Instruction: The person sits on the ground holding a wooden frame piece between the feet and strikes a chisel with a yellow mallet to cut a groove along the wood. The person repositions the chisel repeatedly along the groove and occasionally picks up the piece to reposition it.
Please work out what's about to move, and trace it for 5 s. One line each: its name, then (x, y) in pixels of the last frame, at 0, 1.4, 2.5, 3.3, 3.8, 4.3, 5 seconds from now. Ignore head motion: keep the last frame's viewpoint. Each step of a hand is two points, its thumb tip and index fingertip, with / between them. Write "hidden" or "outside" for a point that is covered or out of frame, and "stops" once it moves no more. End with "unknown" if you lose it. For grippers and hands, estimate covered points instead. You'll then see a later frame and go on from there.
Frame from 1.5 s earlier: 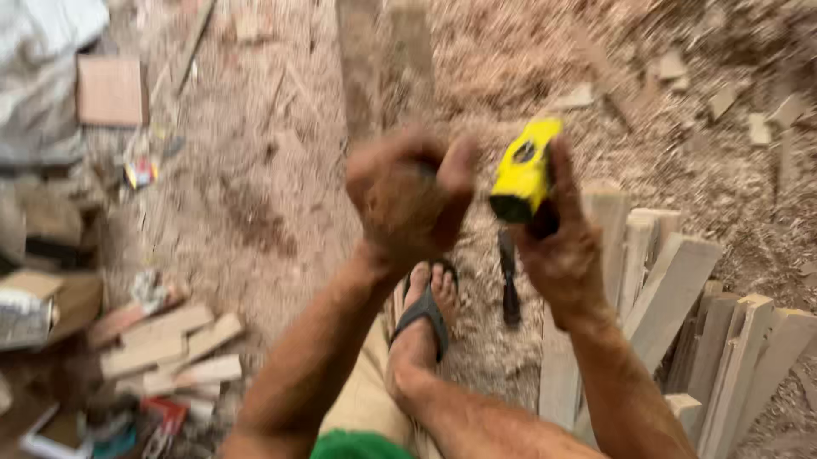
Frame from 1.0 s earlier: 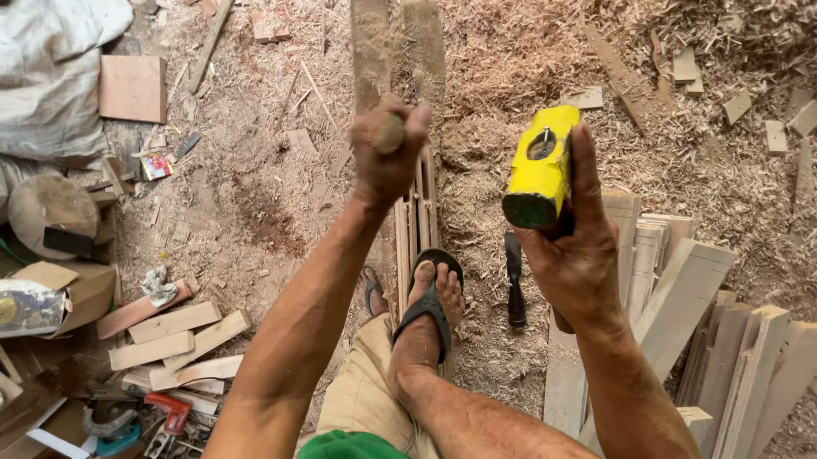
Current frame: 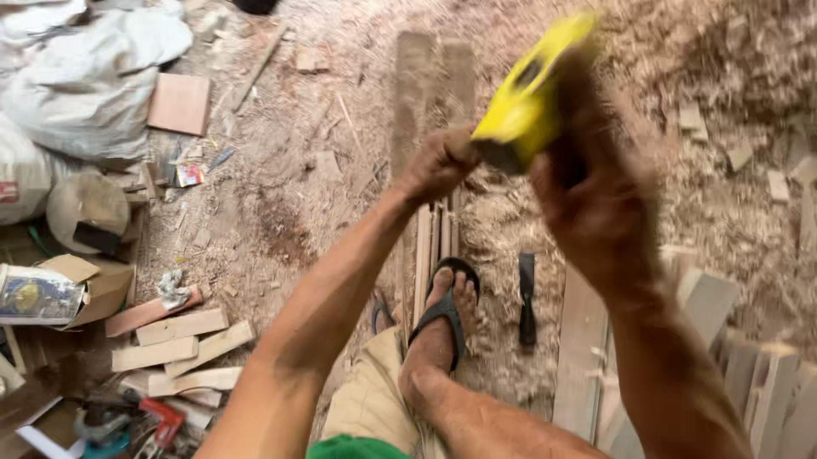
yellow-headed mallet: (532, 96) (445, 110) (490, 4) (442, 96) (503, 203) (489, 258) (492, 261)
dark chisel with wooden handle: hidden hidden (442, 83) (436, 90) (432, 93) (434, 94) (380, 128)
left hand: (488, 148)/(473, 167) (466, 133)/(465, 134) (461, 85)/(455, 110) (457, 105)/(452, 102) (444, 104)/(441, 117) (451, 89)/(415, 65) (411, 110)/(415, 133)
right hand: (551, 163)/(593, 82) (486, 145)/(454, 90) (494, 35)/outside (472, 130)/(452, 76) (504, 225)/(523, 182) (497, 292)/(499, 246) (497, 293)/(506, 246)

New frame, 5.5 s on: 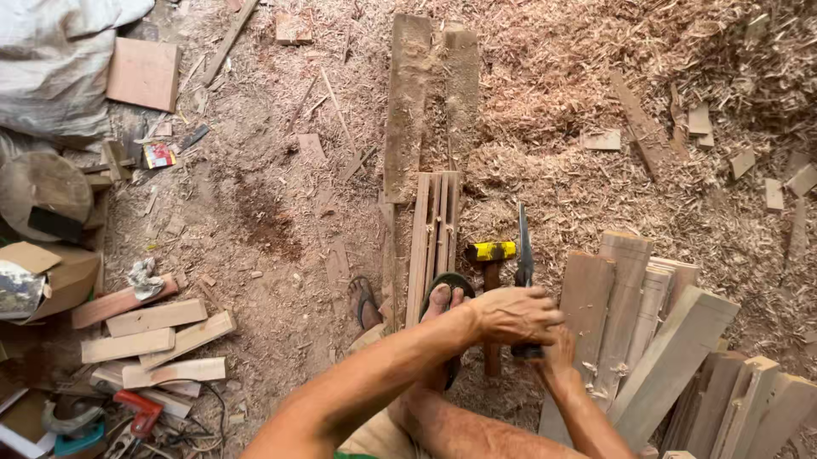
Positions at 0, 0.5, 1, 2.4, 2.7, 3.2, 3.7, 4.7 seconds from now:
yellow-headed mallet: (490, 255) (490, 255) (490, 255) (478, 162) (467, 158) (490, 177) (542, 191) (465, 170)
dark chisel with wooden handle: (525, 274) (530, 320) stops
dark wide-bladed chisel: (555, 287) (565, 287) (427, 186) hidden hidden (457, 296) (452, 174) hidden
left hand: (526, 345)/(540, 337) (514, 349)/(568, 319) (438, 185)/(418, 161) (497, 184)/(501, 151) (501, 182)/(500, 161) (484, 255)/(466, 250) (492, 157)/(474, 156) (487, 201)/(490, 165)
right hand: (510, 323)/(516, 304) (548, 312)/(556, 297) (478, 307)/(502, 290) (502, 205)/(526, 167) (499, 211)/(495, 144) (507, 229)/(521, 161) (532, 243)/(595, 178) (486, 223)/(487, 158)

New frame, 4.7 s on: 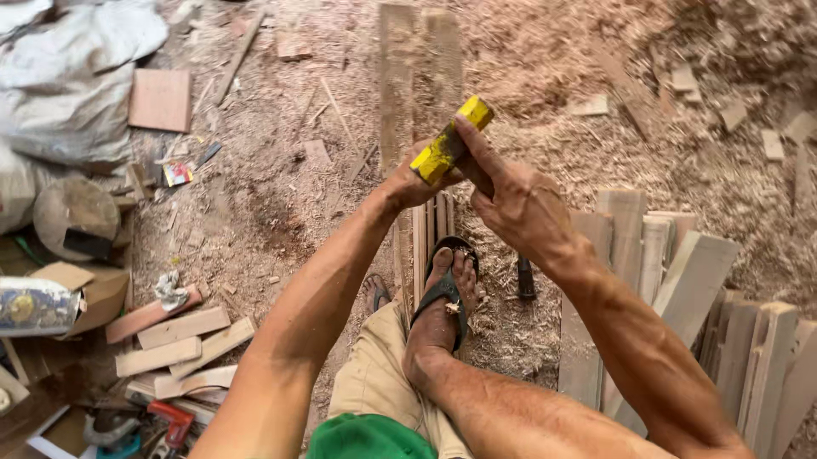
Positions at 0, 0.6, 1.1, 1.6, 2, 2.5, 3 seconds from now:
yellow-headed mallet: (452, 140) (480, 155) (506, 144) (434, 140) (437, 149) (502, 122) (459, 146)
dark wide-bladed chisel: hidden (430, 149) (432, 127) (435, 124) (436, 122) (438, 120) hidden
left hand: (479, 173)/(478, 139) (466, 156)/(453, 153) (471, 126)/(454, 126) (474, 152)/(471, 124) (463, 167)/(467, 157) (474, 136)/(463, 113) (451, 172)/(454, 149)
right hand: (477, 188)/(468, 123) (492, 205)/(515, 142) (517, 196)/(566, 125) (472, 175)/(462, 119) (458, 205)/(465, 137) (520, 183)/(577, 126) (484, 179)/(501, 132)

